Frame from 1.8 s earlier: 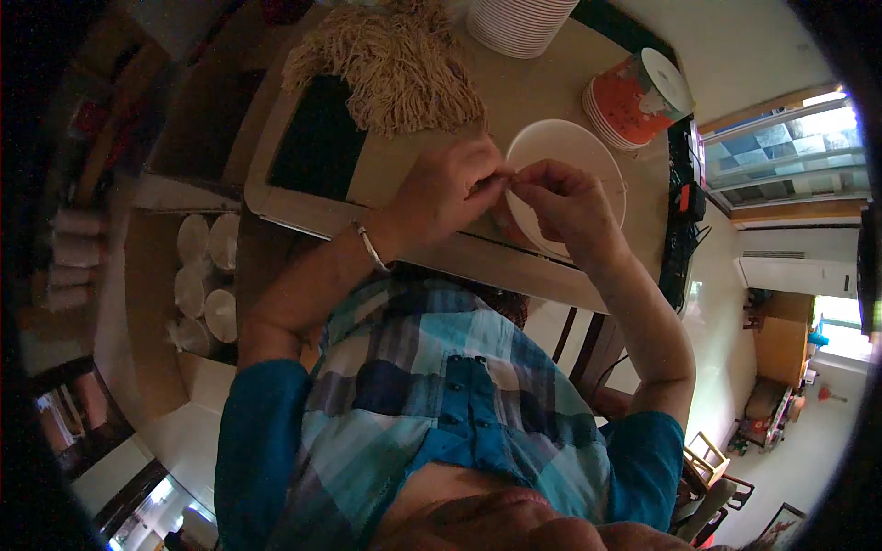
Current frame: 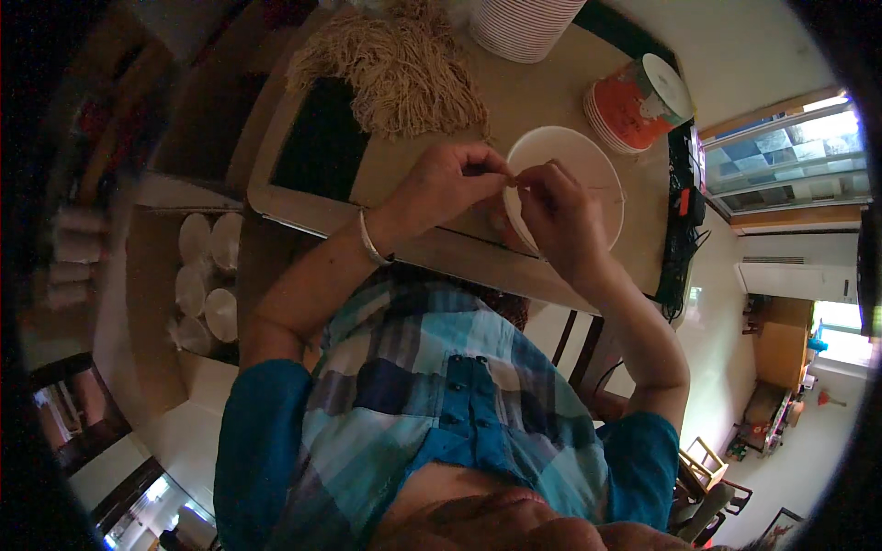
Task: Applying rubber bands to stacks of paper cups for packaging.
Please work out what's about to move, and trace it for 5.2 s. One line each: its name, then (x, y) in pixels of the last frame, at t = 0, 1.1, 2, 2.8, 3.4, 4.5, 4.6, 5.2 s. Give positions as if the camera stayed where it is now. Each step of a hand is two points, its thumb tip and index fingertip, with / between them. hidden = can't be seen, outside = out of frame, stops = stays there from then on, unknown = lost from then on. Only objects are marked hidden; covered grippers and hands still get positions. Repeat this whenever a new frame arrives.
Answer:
right hand: (528, 193)/(524, 184) (531, 193)/(531, 187) (542, 175)/(531, 185) (528, 185)/(524, 177) (534, 182)/(529, 190) (530, 188)/(523, 177) (532, 184)/(524, 175) (539, 185)/(537, 182)

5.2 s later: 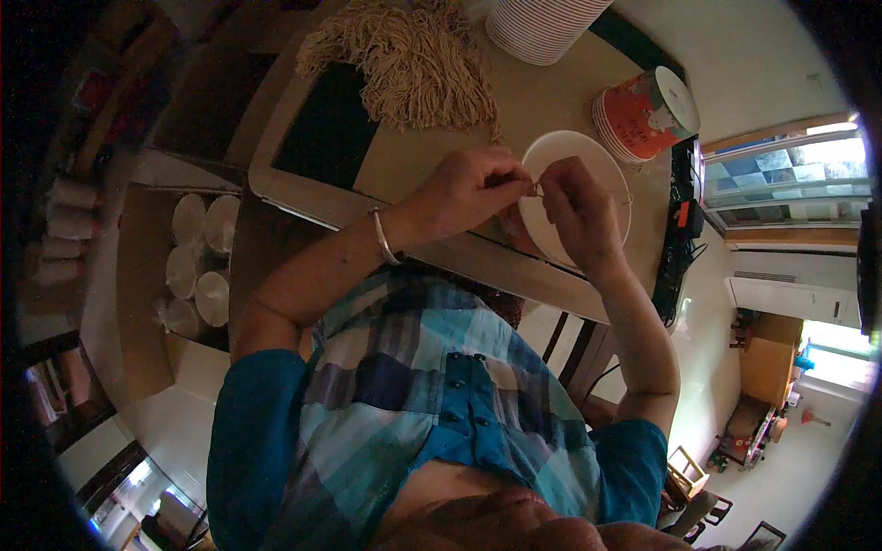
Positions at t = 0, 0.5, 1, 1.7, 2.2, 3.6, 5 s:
left hand: (524, 191)/(525, 188) (521, 193)/(526, 189) (515, 192)/(514, 188) (515, 215)/(518, 204) (530, 199)/(539, 186) (532, 210)/(530, 201) (488, 158)/(487, 142)
right hand: (548, 187)/(547, 184) (547, 190)/(550, 189) (545, 198)/(554, 194) (545, 203)/(553, 195) (551, 197)/(555, 191) (574, 165)/(572, 147) (563, 158)/(566, 144)

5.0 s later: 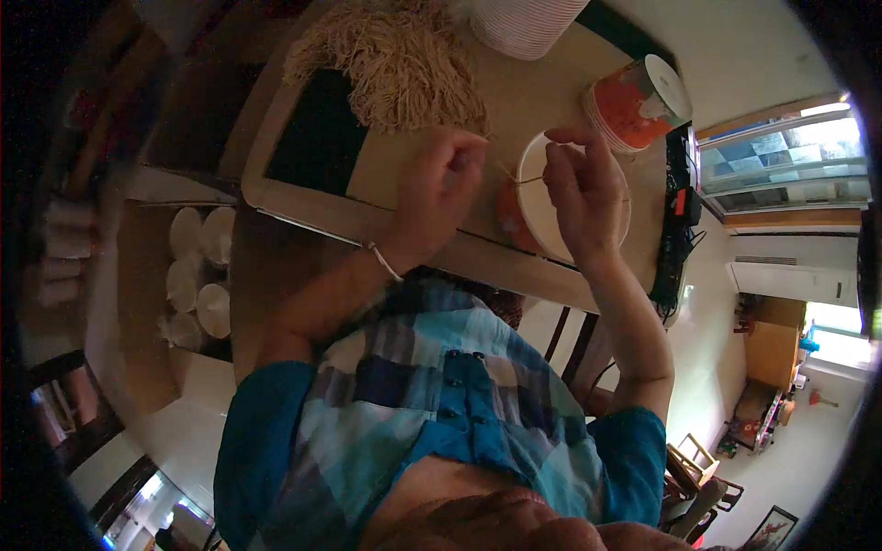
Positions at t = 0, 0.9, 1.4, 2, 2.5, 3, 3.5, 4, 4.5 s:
orange and green paper bucket with white inside: (564, 197) (568, 200) (568, 198) (563, 203) (575, 202) (580, 207) (660, 201) (749, 78) (696, 59)
piece of tan twine: (522, 180) (542, 174) (566, 153) (577, 141) (633, 181) hidden hidden hidden hidden
left hand: (475, 158)/(474, 142) (498, 178)/(493, 174) (500, 172)/(496, 168) (504, 161)/(505, 169) (510, 159)/(513, 153) (531, 171)/(520, 167) (603, 165)/(596, 157) (698, 36)/(698, 47) (643, 32)/(648, 37)
right hand: (551, 153)/(553, 138) (573, 191)/(571, 165) (617, 149)/(614, 143) (598, 149)/(588, 148) (636, 182)/(633, 182) (633, 217)/(639, 229) (697, 247)/(702, 249) (765, 149)/(770, 139) (706, 121)/(710, 118)

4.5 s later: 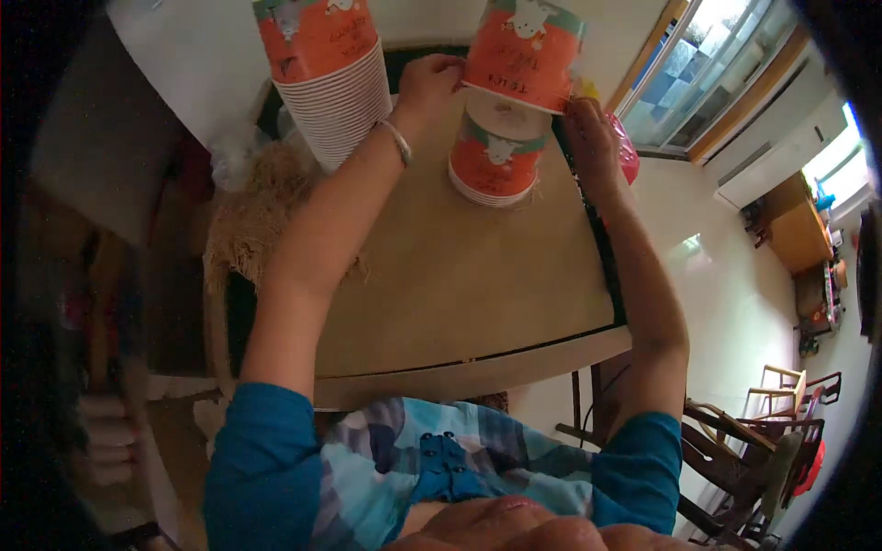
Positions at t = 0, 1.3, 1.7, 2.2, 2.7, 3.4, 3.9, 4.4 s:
orange and green paper bucket with white inside: (522, 55) (493, 111) (491, 123) (486, 131) (485, 133) stops
left hand: (459, 70)/(468, 70) (436, 124)/(442, 115) (436, 133)/(441, 124) (434, 145)/(437, 134) (432, 149)/(433, 138) (428, 163)/(426, 158) (436, 145)/(434, 132) (437, 157)/(438, 138)
right hand: (571, 114)/(573, 109) (541, 151)/(545, 145) (532, 159)/(535, 156) (529, 167)/(532, 162) (538, 169)/(538, 165) (537, 191)/(537, 176) (538, 173)/(538, 170) (539, 173)/(538, 173)

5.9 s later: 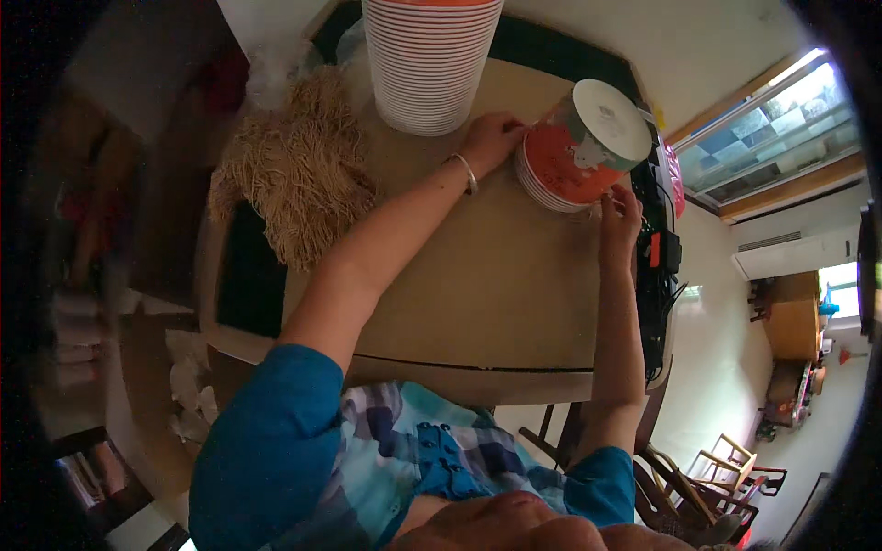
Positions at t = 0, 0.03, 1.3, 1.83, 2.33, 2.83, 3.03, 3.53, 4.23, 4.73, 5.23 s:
orange and green paper bucket with white inside: (587, 142) (588, 142) (567, 140) (565, 142) (576, 145) (571, 143) stops
left hand: (527, 131)/(522, 128) (526, 131)/(521, 129) (531, 166)/(536, 112) (531, 178)/(537, 112) (537, 172)/(539, 111) (537, 173)/(541, 110) (538, 173)/(542, 109) (540, 174)/(541, 111) (523, 148)/(525, 141) (531, 149)/(532, 137) (530, 145)/(533, 138)
right hand: (606, 192)/(614, 184) (605, 192)/(614, 184) (601, 135)/(624, 84) (597, 128)/(620, 84) (611, 133)/(626, 84) (600, 132)/(617, 83) (601, 134)/(613, 82) (601, 136)/(618, 88) (593, 131)/(619, 81) (595, 130)/(617, 83) (588, 132)/(615, 81)

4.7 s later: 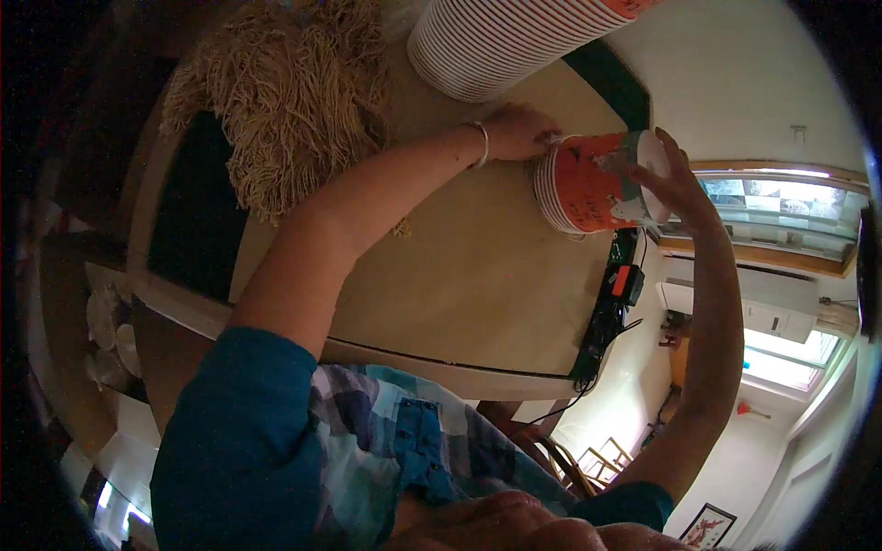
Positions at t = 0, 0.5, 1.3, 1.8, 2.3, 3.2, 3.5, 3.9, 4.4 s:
orange and green paper bucket with white inside: (606, 180) (603, 178) (605, 178) (605, 177) (605, 177) (625, 192) (625, 192) (615, 182) (617, 183)
left hand: (549, 150)/(551, 138) (549, 146)/(552, 138) (548, 142)/(546, 136) (547, 141)/(546, 138) (546, 143)/(544, 138) (595, 141)/(596, 106) (647, 217)/(692, 153) (619, 187)/(671, 149) (625, 190)/(667, 144)
right hand: (629, 168)/(659, 131) (623, 168)/(658, 129) (619, 183)/(652, 129) (625, 172)/(653, 127) (623, 178)/(652, 125) (610, 251)/(615, 242) (580, 237)/(575, 227) (575, 227)/(566, 225) (571, 216)/(559, 218)

